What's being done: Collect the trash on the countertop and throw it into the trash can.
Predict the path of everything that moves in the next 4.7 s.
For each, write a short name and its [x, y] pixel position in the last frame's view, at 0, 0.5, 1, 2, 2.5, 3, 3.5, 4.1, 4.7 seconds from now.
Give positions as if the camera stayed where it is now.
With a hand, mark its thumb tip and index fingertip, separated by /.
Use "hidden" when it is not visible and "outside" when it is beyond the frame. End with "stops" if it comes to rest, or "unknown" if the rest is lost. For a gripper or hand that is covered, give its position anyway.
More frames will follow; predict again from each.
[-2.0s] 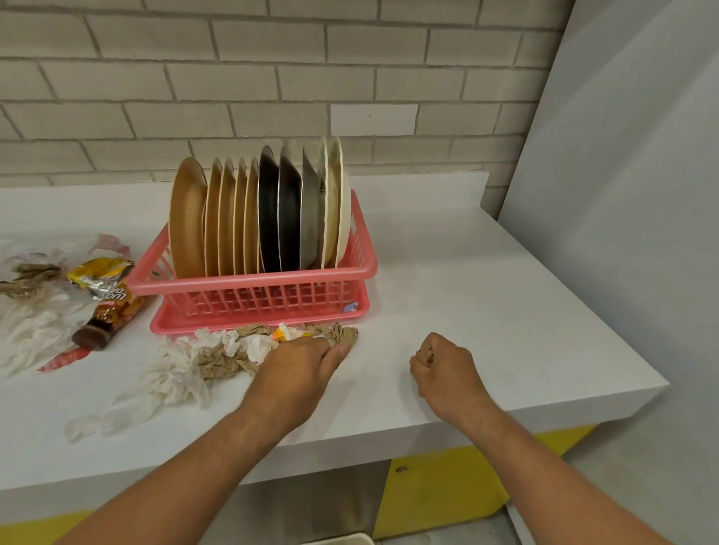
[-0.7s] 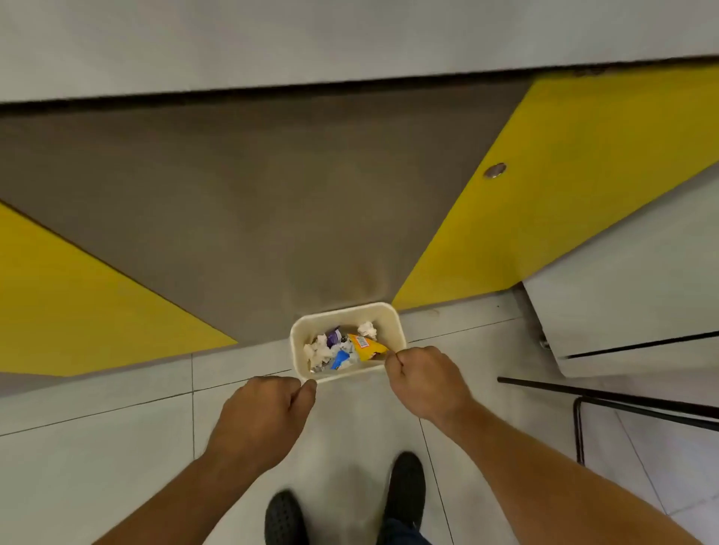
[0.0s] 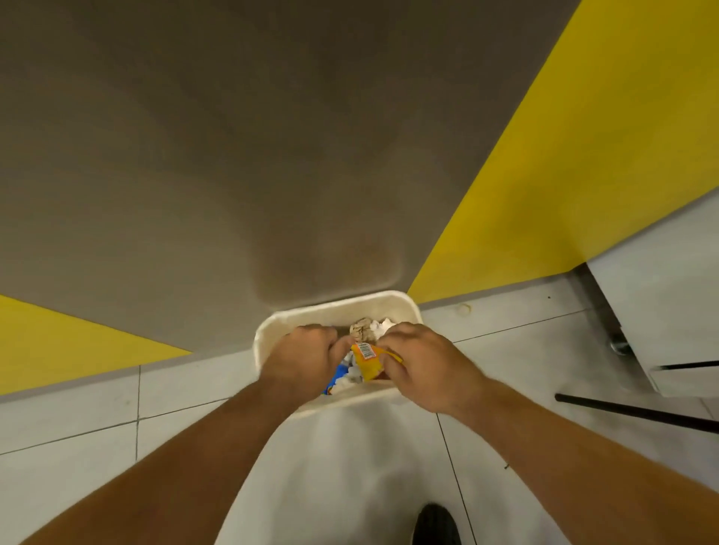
left hand: [347, 334]/[327, 361] [361, 326]/[356, 309] unknown
right hand: [381, 351]/[376, 345] [430, 330]/[425, 318] unknown

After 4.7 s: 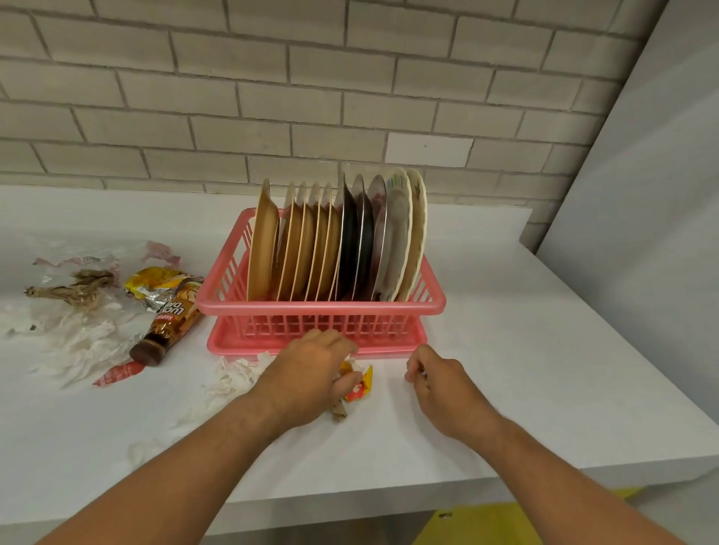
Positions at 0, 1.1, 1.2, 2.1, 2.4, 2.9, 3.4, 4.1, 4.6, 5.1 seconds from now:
left hand: [362, 369]/[362, 341] [371, 410]/[380, 387] [371, 427]/[374, 406] outside outside outside outside outside [301, 502]/[299, 479] [212, 386]/[217, 376]
right hand: [422, 375]/[414, 379] [438, 416]/[420, 411] [425, 420]/[417, 440] outside outside outside outside outside [374, 506]/[373, 486] [308, 377]/[330, 364]

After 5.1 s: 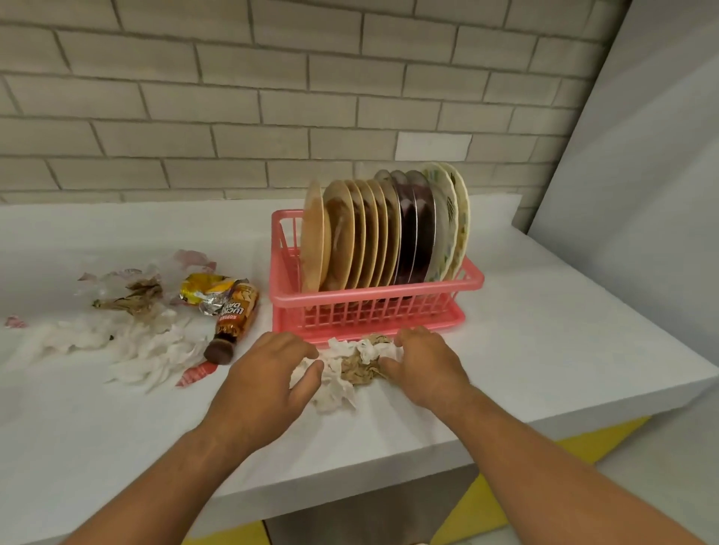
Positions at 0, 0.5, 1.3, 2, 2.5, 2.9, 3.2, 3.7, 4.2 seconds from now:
large crumpled brown paper: [362, 367] [362, 367] [362, 367] [362, 367] [362, 367] [362, 367] [372, 362] [391, 361] [412, 356]
small white tissue scrap: [385, 352] [394, 355] [452, 342] [446, 339] [431, 340] hidden hidden hidden hidden
twisted white tissue piece: [354, 347] [354, 347] [384, 351] [393, 307] [375, 347] [348, 321] [335, 316] hidden hidden
left hand: [320, 365]/[318, 357] [354, 349]/[352, 342] [388, 357]/[375, 334] [398, 298]/[399, 274] [382, 299]/[365, 310] [353, 289]/[351, 300] [351, 307]/[346, 319] [328, 313]/[324, 342] [339, 354]/[363, 345]
right hand: [382, 354]/[395, 341] [386, 364]/[403, 348] [455, 344]/[436, 336] [445, 337]/[437, 337] [430, 338]/[421, 336] [411, 343]/[402, 356] [366, 366]/[369, 332] [404, 360]/[401, 360] [398, 354]/[417, 379]

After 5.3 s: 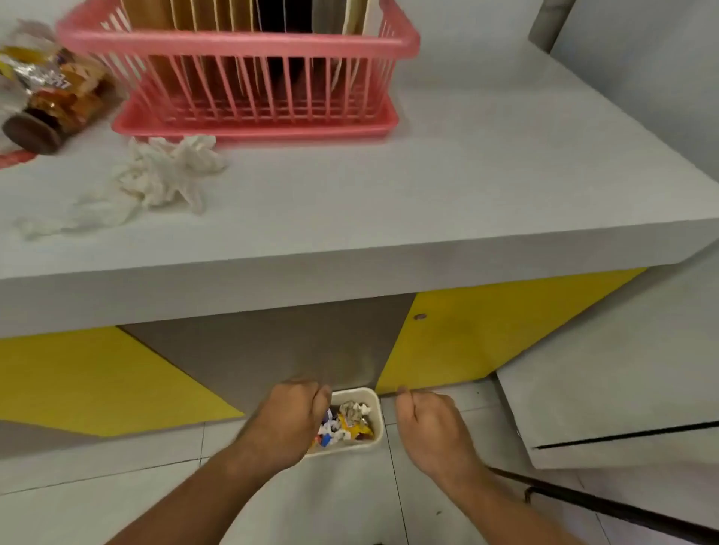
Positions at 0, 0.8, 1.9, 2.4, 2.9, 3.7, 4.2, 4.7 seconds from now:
small white tissue wad: [200, 154] [200, 154] [200, 154] [200, 154] [200, 154] [248, 142] [304, 190] hidden
left hand: [327, 380]/[317, 413] [281, 445]/[271, 460] [329, 390]/[332, 379] [244, 267]/[269, 256] outside/[29, 124] [38, 71]/[77, 73] [99, 97]/[126, 95] [69, 54]/[101, 68]
right hand: [404, 389]/[414, 428] [314, 421]/[313, 415] [355, 379]/[361, 361] [335, 264]/[342, 244] [152, 192]/[180, 171] [226, 88]/[211, 99] [292, 175]/[278, 165] [217, 158]/[236, 162]

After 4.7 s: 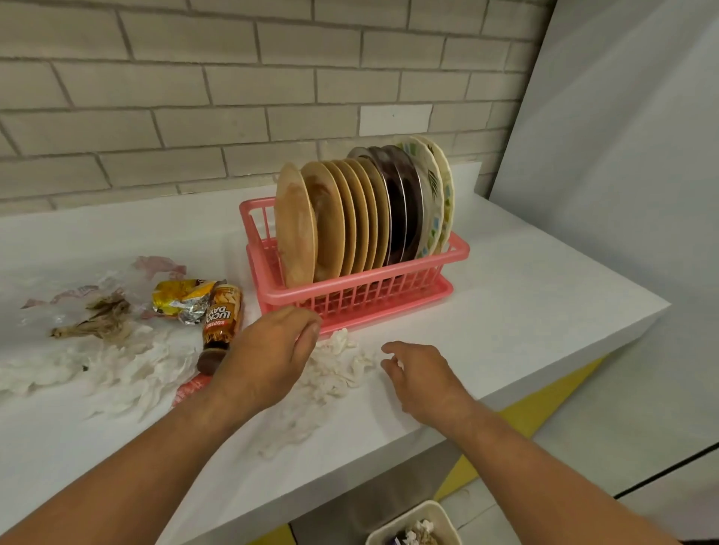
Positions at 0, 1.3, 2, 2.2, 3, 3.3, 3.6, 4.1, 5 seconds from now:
large crumpled white tissue: [339, 364] [402, 331] [456, 322] [450, 331] [465, 429] [465, 507] hidden hidden [414, 544]
left hand: [315, 324]/[321, 323] [348, 320]/[351, 315] [362, 351]/[355, 345] [367, 354]/[363, 338] [385, 384]/[401, 380] [403, 466]/[372, 500] [428, 505]/[403, 544] outside outside/[416, 537]
right hand: [381, 357]/[379, 351] [412, 288]/[415, 301] [436, 303]/[440, 309] [429, 332]/[440, 334] [465, 371]/[459, 419] [450, 463]/[446, 493] [469, 491]/outside outside [445, 542]/[442, 526]

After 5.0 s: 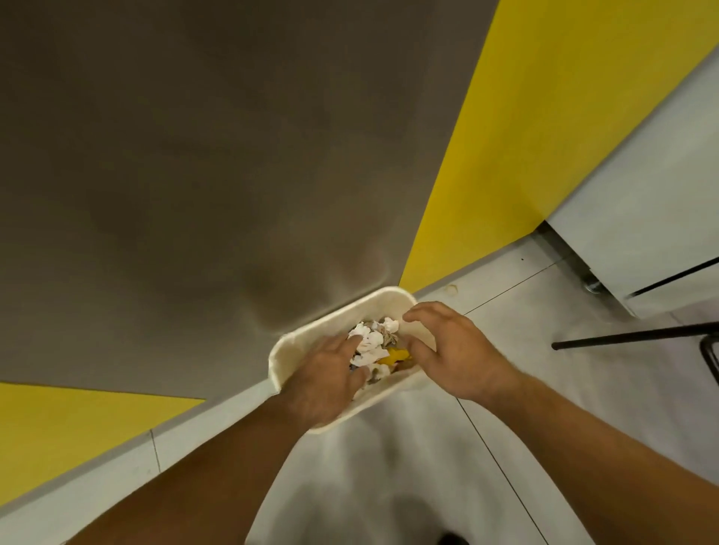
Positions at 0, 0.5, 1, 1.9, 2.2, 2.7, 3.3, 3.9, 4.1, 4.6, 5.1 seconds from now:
left hand: [367, 365]/[362, 334] [192, 304]/[252, 278] unknown
right hand: [406, 334]/[402, 312] [410, 279]/[410, 221] unknown

